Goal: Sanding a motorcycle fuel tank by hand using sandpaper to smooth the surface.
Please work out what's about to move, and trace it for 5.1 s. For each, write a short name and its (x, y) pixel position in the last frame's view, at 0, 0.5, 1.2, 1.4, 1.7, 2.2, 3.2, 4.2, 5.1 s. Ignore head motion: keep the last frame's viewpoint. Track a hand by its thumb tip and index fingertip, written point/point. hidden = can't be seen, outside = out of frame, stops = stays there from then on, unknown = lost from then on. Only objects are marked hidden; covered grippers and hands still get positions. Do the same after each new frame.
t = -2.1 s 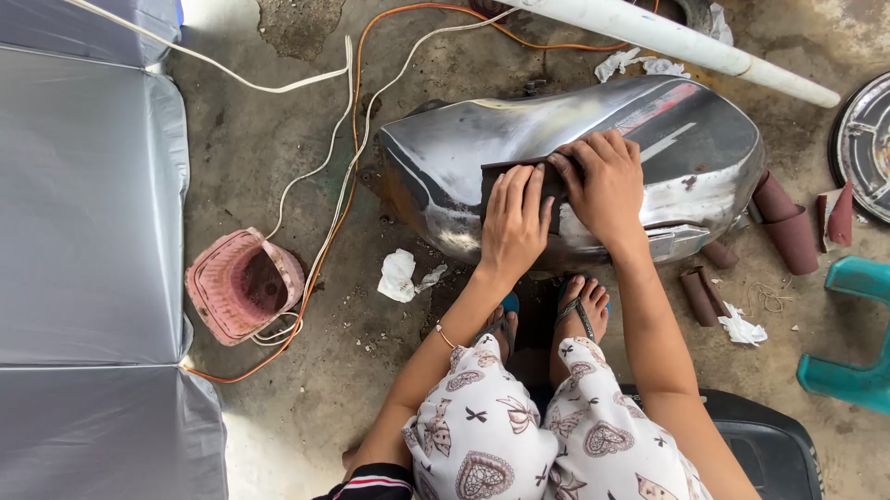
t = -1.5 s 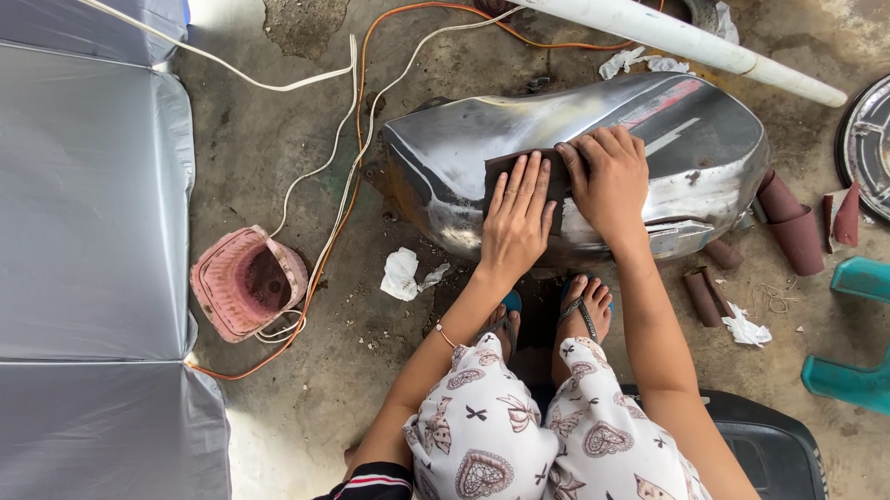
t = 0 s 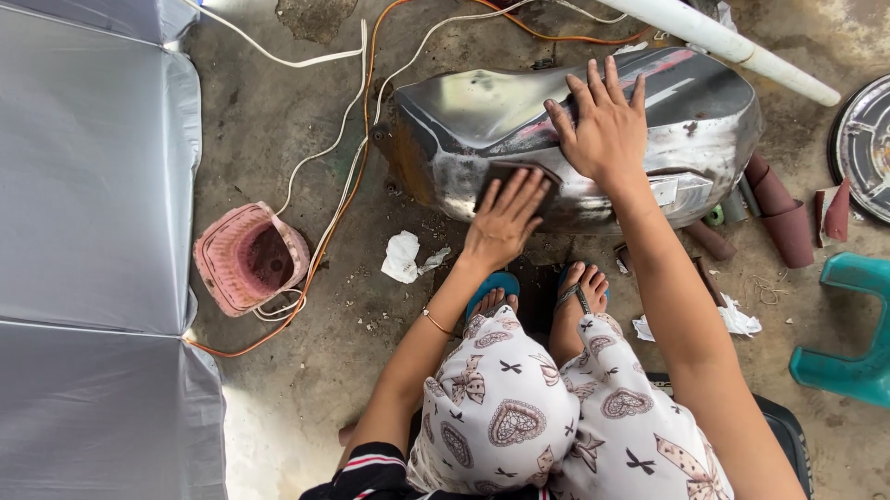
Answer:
folded dark brown sandpaper: (517, 189) (500, 182) (499, 166) (445, 138) (490, 156) (496, 156) (495, 166) (503, 180) (448, 148)
left hand: (542, 220)/(546, 185) (531, 204)/(529, 165) (524, 193)/(518, 154) (462, 145)/(447, 116) (516, 182)/(507, 141) (525, 181)/(515, 138) (521, 191)/(513, 150) (531, 206)/(521, 164) (471, 164)/(443, 133)

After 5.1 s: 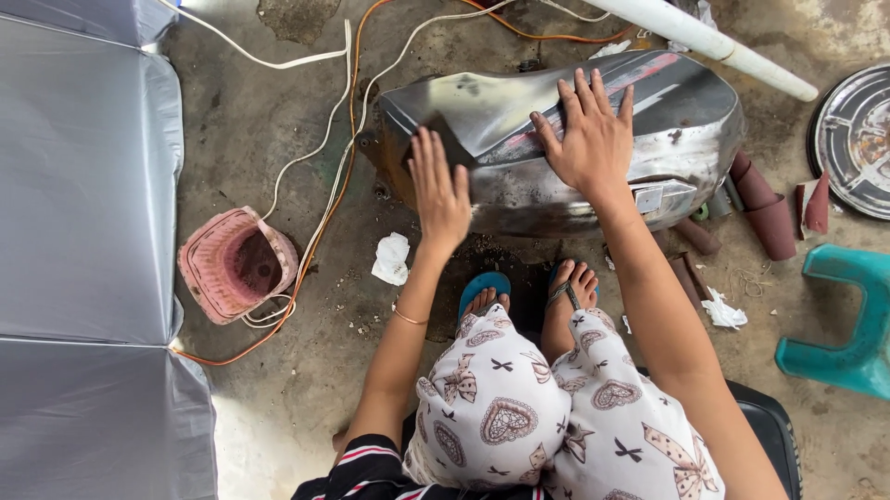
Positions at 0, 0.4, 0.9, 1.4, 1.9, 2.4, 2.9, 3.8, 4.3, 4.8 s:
folded dark brown sandpaper: (437, 150) (435, 147) (430, 146) (436, 163) (435, 176) (422, 172) (432, 177) (478, 197) (459, 184) (485, 194)
left hand: (460, 166)/(431, 135) (446, 165)/(437, 137) (452, 162)/(434, 135) (455, 178)/(441, 150) (455, 190)/(439, 163) (439, 179)/(421, 155) (452, 193)/(438, 165) (505, 221)/(504, 197) (492, 208)/(485, 177) (509, 215)/(510, 188)

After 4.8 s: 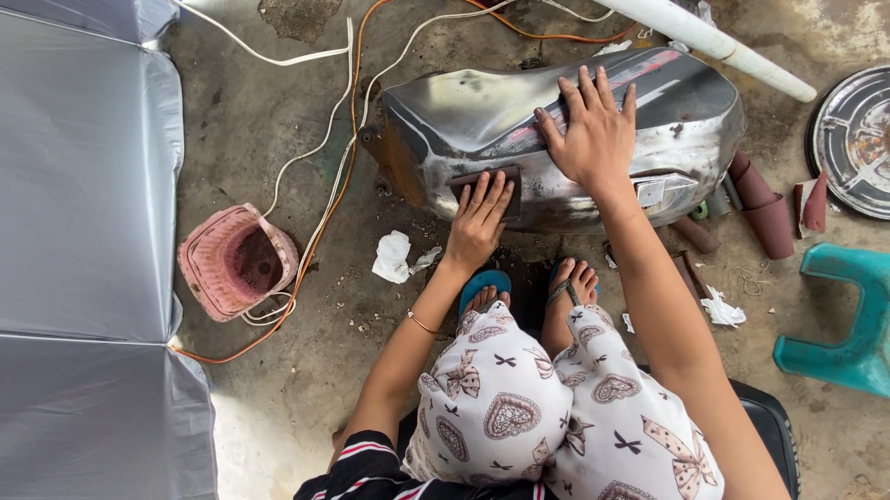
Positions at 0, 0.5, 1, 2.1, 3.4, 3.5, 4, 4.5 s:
folded dark brown sandpaper: (485, 192) (475, 189) (473, 188) (477, 183) (464, 164) (423, 153) (434, 158) (460, 166)
left hand: (510, 213)/(511, 185) (500, 209)/(498, 183) (500, 211)/(494, 179) (503, 202)/(502, 175) (487, 179)/(483, 147) (435, 160)/(420, 130) (450, 173)/(440, 139) (478, 183)/(475, 151)

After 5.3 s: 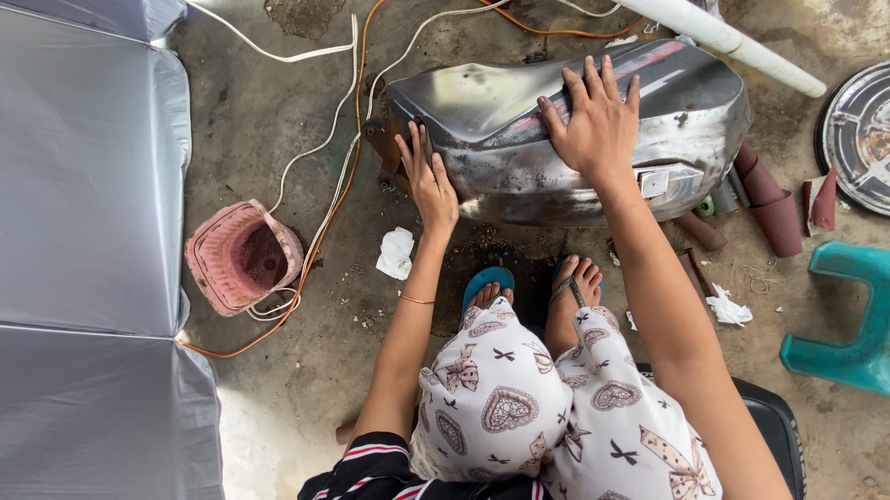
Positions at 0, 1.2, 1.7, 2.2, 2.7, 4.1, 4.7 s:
folded dark brown sandpaper: (421, 149) (439, 147) (467, 161) (473, 172) (477, 171) (417, 149) (419, 148)
left hand: (435, 157)/(421, 127) (455, 160)/(443, 125) (490, 180)/(484, 145) (497, 191)/(492, 158) (503, 192)/(499, 157) (426, 155)/(410, 128) (433, 160)/(420, 130)

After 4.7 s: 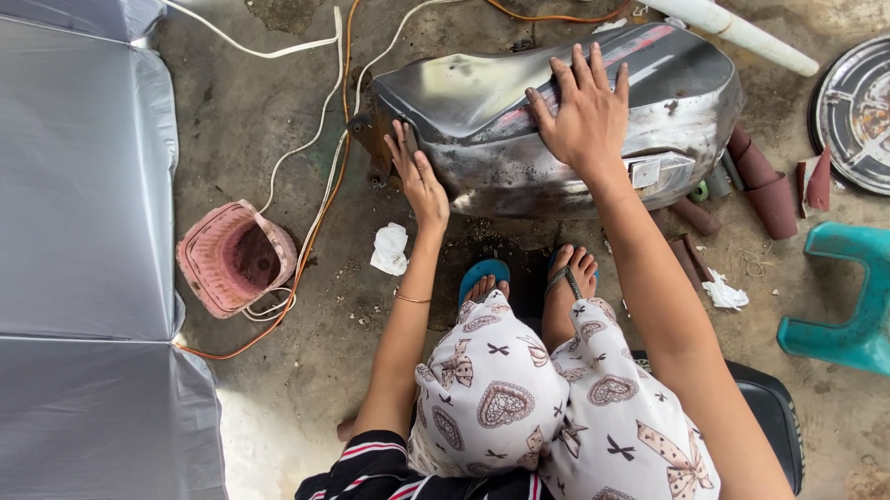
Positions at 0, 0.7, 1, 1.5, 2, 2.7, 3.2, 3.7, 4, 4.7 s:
folded dark brown sandpaper: (407, 144) (430, 151) (428, 148) (500, 175) (505, 171) (493, 163) (513, 173) (489, 160) (473, 152) (434, 142)
left hand: (422, 156)/(408, 126) (447, 165)/(435, 131) (446, 163)/(435, 130) (530, 190)/(535, 164) (538, 195)/(542, 164) (525, 179)/(527, 149) (549, 198)/(553, 166) (523, 177)/(517, 140) (500, 170)/(495, 136) (454, 154)/(441, 122)

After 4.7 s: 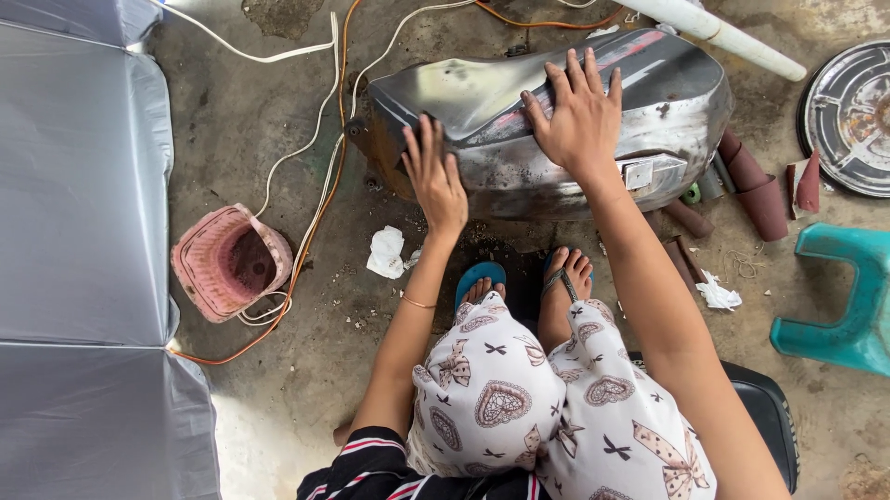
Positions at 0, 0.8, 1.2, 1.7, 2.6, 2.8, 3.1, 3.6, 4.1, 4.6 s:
folded dark brown sandpaper: (428, 144) (453, 142) (466, 147) (496, 160) (439, 150) (442, 153) (442, 155) (470, 167) (488, 190) (489, 188)
left hand: (448, 157)/(436, 125) (481, 156)/(473, 117) (498, 165)/(496, 128) (530, 182)/(531, 150) (472, 162)/(469, 133) (476, 169)/(474, 140) (478, 172)/(475, 141) (506, 186)/(505, 156) (521, 208)/(523, 178) (521, 204)/(524, 177)
right hand: (523, 93)/(547, 63) (523, 90)/(547, 60) (524, 90)/(548, 61) (526, 93)/(549, 62) (523, 94)/(551, 57) (516, 97)/(543, 66) (516, 103)/(541, 82) (518, 100)/(543, 76) stops

